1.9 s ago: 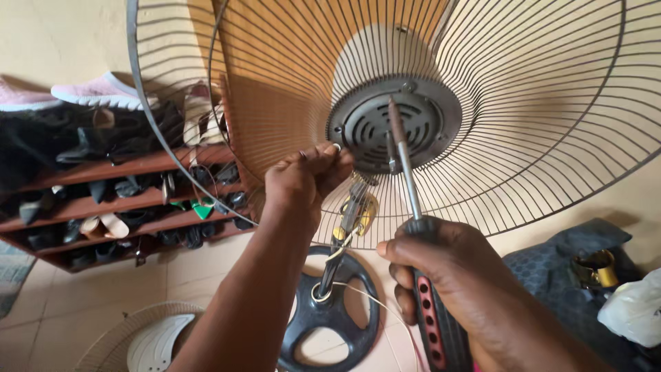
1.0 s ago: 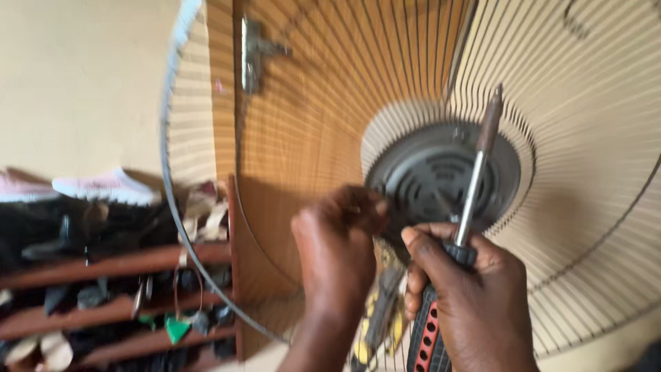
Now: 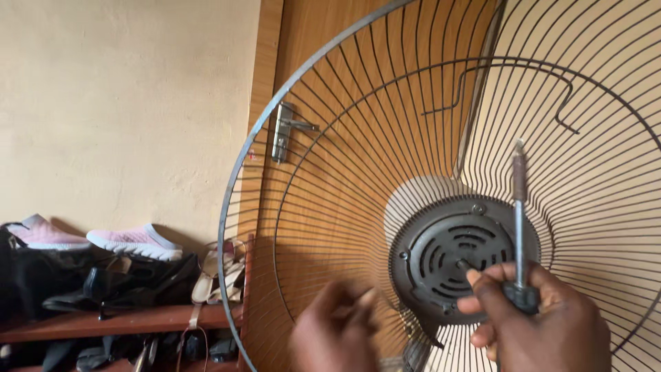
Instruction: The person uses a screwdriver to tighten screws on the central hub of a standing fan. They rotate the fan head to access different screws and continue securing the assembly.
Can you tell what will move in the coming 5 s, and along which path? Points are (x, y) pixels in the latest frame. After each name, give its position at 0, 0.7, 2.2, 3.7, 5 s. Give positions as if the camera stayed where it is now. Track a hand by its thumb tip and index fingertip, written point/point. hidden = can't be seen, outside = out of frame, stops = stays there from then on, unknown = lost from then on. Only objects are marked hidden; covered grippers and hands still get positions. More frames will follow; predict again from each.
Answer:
black and red screwdriver: (521, 297) (513, 295) (432, 28) hidden (403, 59)
standing fan head with wire guard: (465, 260) (465, 260) (453, 268) (445, 268) (435, 272)
small metal screw: hidden hidden hidden (403, 261) (403, 282)
left hand: (374, 289)/(369, 289) (268, 331)/(260, 332) (269, 327)/(262, 331) (399, 262)/(399, 262) (398, 279)/(403, 280)
right hand: (477, 288)/(489, 291) (474, 290)/(478, 290) (397, 68)/(436, 67) (391, 71)/(396, 75) (376, 95)/(396, 79)

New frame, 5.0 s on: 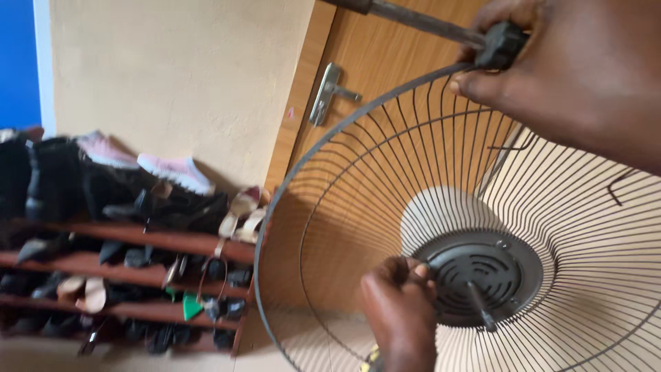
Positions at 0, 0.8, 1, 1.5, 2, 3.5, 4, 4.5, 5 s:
black and red screwdriver: (501, 44) (536, 294) (544, 355) outside (462, 370) (452, 350) (451, 349) (445, 347) (436, 345)
standing fan head with wire guard: (474, 278) (477, 269) (482, 262) (491, 277) (489, 271) (490, 268) (489, 268) (490, 275) (488, 275)
small metal screw: (426, 268) (418, 248) (422, 239) (432, 251) (432, 248) (433, 248) (434, 252) (428, 247) (431, 252)
left hand: (421, 264)/(425, 266) (412, 242)/(415, 245) (416, 235)/(416, 235) (424, 246)/(429, 244) (423, 234)/(429, 241) (411, 217)/(429, 242) (424, 237)/(431, 243) (420, 240)/(439, 256) (422, 245)/(439, 258)
right hand: (456, 80)/(483, 64) (546, 290)/(529, 273) (533, 361)/(509, 342) (456, 348)/(447, 365) (440, 341)/(438, 350) (429, 334)/(420, 334) (432, 327)/(424, 337) (431, 318)/(419, 331) (423, 317)/(412, 338)

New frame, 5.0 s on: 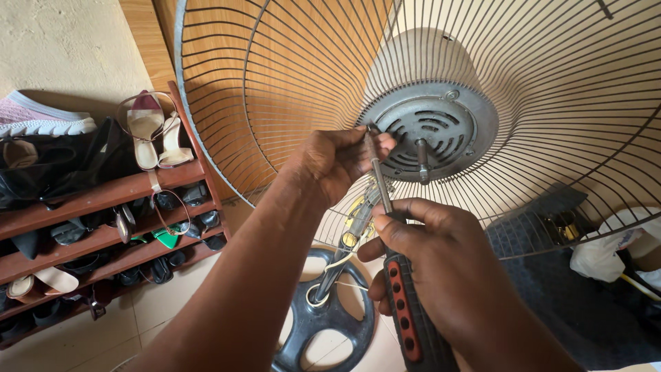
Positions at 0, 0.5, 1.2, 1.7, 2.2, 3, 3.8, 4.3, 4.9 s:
black and red screwdriver: (393, 232) (386, 243) (381, 238) (383, 232) (384, 229) (385, 230) (384, 246) (411, 257) (411, 253)
small metal screw: (369, 129) (371, 131) (371, 131) (369, 128) (367, 128) (369, 131) (368, 137) (372, 145) (375, 145)
left hand: (358, 125)/(378, 132) (361, 128)/(375, 130) (367, 152)/(387, 167) (376, 151)/(381, 169) (374, 150)/(385, 166) (386, 155)/(379, 168) (230, 170)/(229, 161) (232, 192)/(238, 168) (242, 195)/(253, 177)
right hand: (376, 216)/(372, 232) (376, 221)/(372, 248) (385, 205)/(360, 244) (373, 245)/(381, 248) (387, 225)/(369, 254) (365, 241)/(353, 256) (390, 248)/(369, 259) (404, 273)/(410, 275) (405, 273)/(413, 272)

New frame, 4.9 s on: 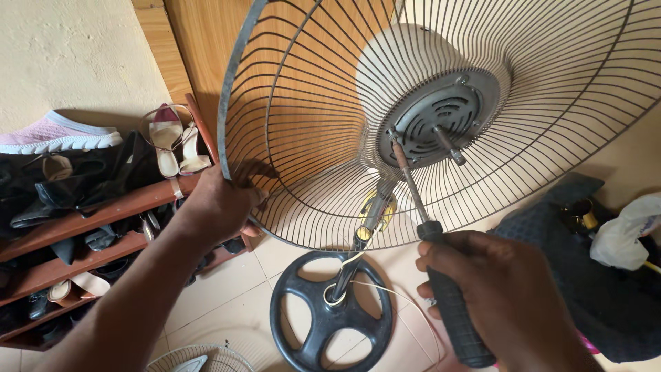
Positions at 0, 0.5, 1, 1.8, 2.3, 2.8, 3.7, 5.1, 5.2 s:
black and red screwdriver: (432, 238) (427, 242) (416, 250) (401, 224) (421, 231) (415, 233) (404, 237) (433, 236) (439, 238)
standing fan head with wire guard: (437, 119) (435, 124) (434, 125) (424, 122) (435, 121) (432, 120) (422, 126) (437, 139) (433, 135)
small metal screw: (393, 136) (388, 139) (391, 140) (371, 123) (384, 130) (379, 131) (374, 136) (388, 149) (384, 149)
left hand: (267, 190)/(275, 173) (262, 194)/(269, 177) (264, 202)/(269, 189) (245, 153)/(207, 140) (230, 167)/(226, 164) (222, 174)/(219, 178) (221, 173)/(221, 180) (227, 193)/(228, 193) (226, 192)/(227, 193)
right hand: (427, 256)/(433, 256) (412, 265)/(427, 258) (426, 250)/(405, 258) (416, 219)/(385, 236) (421, 241)/(413, 245) (418, 243)/(410, 254) (402, 250)/(400, 254) (434, 244)/(444, 253) (439, 250)/(456, 252)

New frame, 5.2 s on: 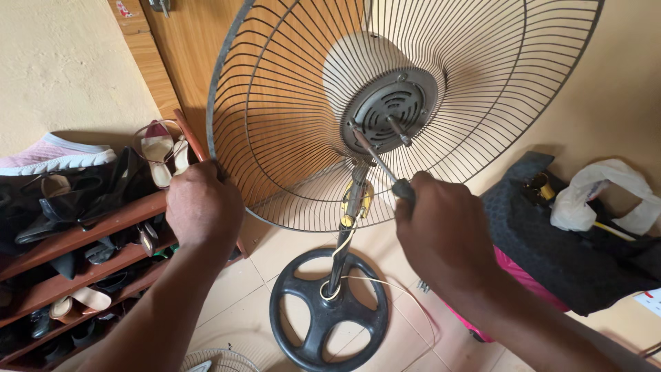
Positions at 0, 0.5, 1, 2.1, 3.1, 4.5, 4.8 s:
black and red screwdriver: (403, 191) (388, 190) (388, 189) (376, 177) (394, 184) (396, 183) (402, 186)
small metal screw: (351, 125) (351, 121) (349, 122) (353, 111) (358, 115) stops
left hand: (224, 177)/(225, 179) (228, 176)/(226, 183) (228, 175)/(229, 183) (283, 149)/(278, 167) (233, 178)/(228, 178) (241, 183)/(234, 189) (240, 183)/(233, 191)
right hand: (404, 201)/(417, 202) (397, 183)/(379, 196) (382, 198)/(388, 210) (389, 171)/(372, 179) (382, 194)/(384, 201) (401, 183)/(400, 193) (399, 210)/(403, 206)

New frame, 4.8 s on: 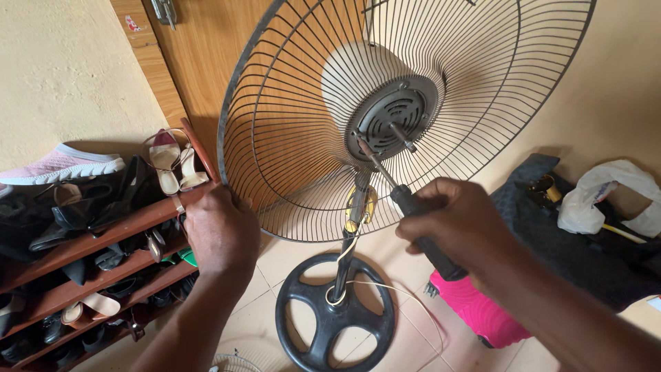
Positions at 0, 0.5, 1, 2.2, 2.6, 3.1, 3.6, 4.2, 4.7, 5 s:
black and red screwdriver: (404, 198) (403, 199) (404, 195) (403, 200) (399, 201) (406, 201) (404, 202) (403, 195) (411, 193) (418, 187)
right hand: (401, 223)/(405, 218) (404, 219)/(417, 198) (399, 214)/(404, 211) (401, 215)/(406, 231) (392, 227)/(397, 217) (402, 217)/(417, 217) (399, 235)/(416, 214) (418, 196)/(408, 208) (417, 218)/(430, 208) (420, 209)/(434, 202)

